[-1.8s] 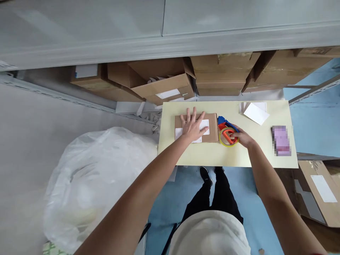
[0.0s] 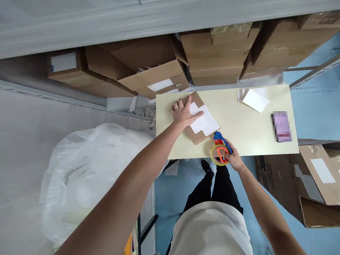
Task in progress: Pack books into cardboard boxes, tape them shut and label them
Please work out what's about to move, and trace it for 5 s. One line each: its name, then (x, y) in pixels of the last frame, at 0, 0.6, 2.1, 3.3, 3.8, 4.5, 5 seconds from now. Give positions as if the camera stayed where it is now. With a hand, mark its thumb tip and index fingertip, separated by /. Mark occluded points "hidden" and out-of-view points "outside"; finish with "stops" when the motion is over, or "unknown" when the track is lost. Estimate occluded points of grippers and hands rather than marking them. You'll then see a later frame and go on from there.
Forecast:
small taped cardboard box: (198, 118) (196, 115) (194, 116) (194, 116) (200, 129) (205, 125) (202, 125)
orange and blue tape dispenser: (220, 150) (229, 129) (237, 99) outside stops
left hand: (200, 113)/(188, 95) (212, 123)/(203, 99) (242, 95)/(219, 85) (171, 128)/(161, 121) (182, 137)/(178, 128) (184, 130)/(181, 123) (222, 111)/(220, 100)
right hand: (223, 153)/(222, 138) (234, 136)/(230, 121) (257, 138)/(277, 97) (226, 128)/(228, 114) (219, 138)/(220, 126) (224, 122)/(227, 119) (248, 111)/(251, 101)

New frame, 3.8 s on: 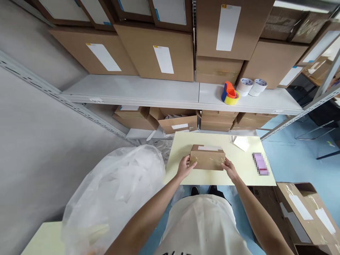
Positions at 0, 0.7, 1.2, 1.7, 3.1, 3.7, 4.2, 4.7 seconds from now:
white adhesive label: (241, 143) (241, 143) (241, 143) (237, 143) (242, 139) (245, 135) (234, 128) (231, 135)
left hand: (195, 162)/(192, 156) (196, 157)/(194, 153) (222, 146)/(221, 140) (232, 148)/(229, 146) (235, 142)/(238, 141) (239, 138)/(239, 140) (235, 136)/(235, 130) (232, 134)/(232, 136)
right hand: (221, 163)/(220, 156) (223, 153)/(224, 153) (238, 150)/(239, 144) (237, 152)/(234, 147) (241, 145)/(240, 147) (244, 140)/(252, 135) (239, 139)/(237, 141) (238, 141)/(236, 139)

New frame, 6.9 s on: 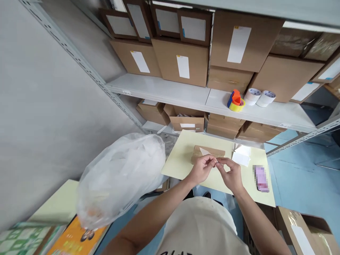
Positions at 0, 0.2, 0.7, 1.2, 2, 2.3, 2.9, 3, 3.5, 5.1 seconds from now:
white adhesive label: (208, 155) (207, 155) (216, 153) (217, 149) (209, 148) (210, 154) (208, 160) stops
left hand: (217, 161)/(215, 166) (218, 162)/(216, 167) (186, 140)/(184, 143) (174, 114)/(176, 113) (199, 150)/(200, 153) (202, 152)/(199, 157) (199, 159)/(196, 154) (199, 159)/(196, 154) (198, 158)/(193, 150) (197, 157)/(194, 152)
right hand: (215, 165)/(214, 165) (217, 163)/(215, 164) (227, 153)/(227, 159) (221, 151)/(221, 155) (210, 156)/(213, 151) (221, 158)/(220, 159) (217, 160)/(216, 162) (216, 159)/(215, 161) (214, 163)/(214, 162) (217, 162)/(225, 158)

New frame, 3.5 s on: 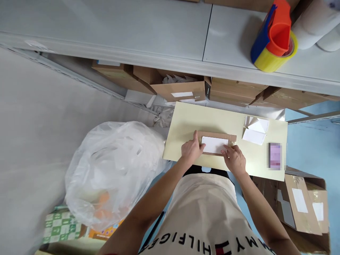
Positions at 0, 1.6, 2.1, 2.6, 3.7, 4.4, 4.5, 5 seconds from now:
small taped cardboard box: (215, 143) (213, 143) (272, 175) outside hidden hidden hidden hidden
white adhesive label: (215, 145) (214, 143) (269, 176) outside hidden hidden hidden hidden
left hand: (202, 145)/(195, 133) (200, 141)/(196, 132) (266, 166)/(255, 146) outside (272, 193)/(271, 180) (121, 248)/(121, 231) (120, 252)/(120, 236) outside
right hand: (224, 151)/(223, 147) (226, 145)/(235, 138) (285, 189)/(293, 180) outside (316, 210)/(304, 198) (142, 245)/(152, 224) (129, 251)/(142, 229) outside

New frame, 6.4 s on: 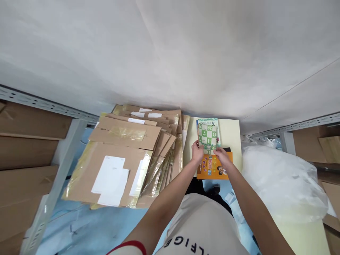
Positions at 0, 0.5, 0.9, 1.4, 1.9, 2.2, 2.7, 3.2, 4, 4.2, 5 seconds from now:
green and white checkered number book: (207, 137) (253, 174) outside outside outside outside outside outside outside outside outside
left hand: (204, 143)/(200, 141) (244, 189)/(236, 173) outside/(335, 235) outside outside outside outside outside outside outside outside
right hand: (214, 149)/(215, 149) (267, 205)/(271, 196) outside outside outside outside outside outside outside outside outside

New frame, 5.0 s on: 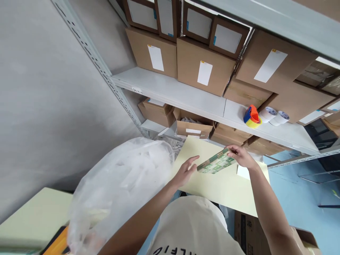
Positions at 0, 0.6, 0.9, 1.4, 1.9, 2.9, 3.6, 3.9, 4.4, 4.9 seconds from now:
green and white checkered number book: (217, 161) (207, 162) (197, 163) (193, 162) (193, 149) (194, 149) (194, 149) hidden hidden hidden
left hand: (201, 166)/(201, 160) (196, 159)/(197, 163) (193, 166)/(189, 161) (186, 169)/(183, 164) (186, 156)/(185, 150) (187, 223)/(183, 221) unknown
right hand: (226, 154)/(224, 151) (217, 156)/(215, 150) (200, 167)/(202, 160) (195, 171)/(199, 166) (195, 161)/(197, 155) (206, 206)/(202, 198) outside unknown

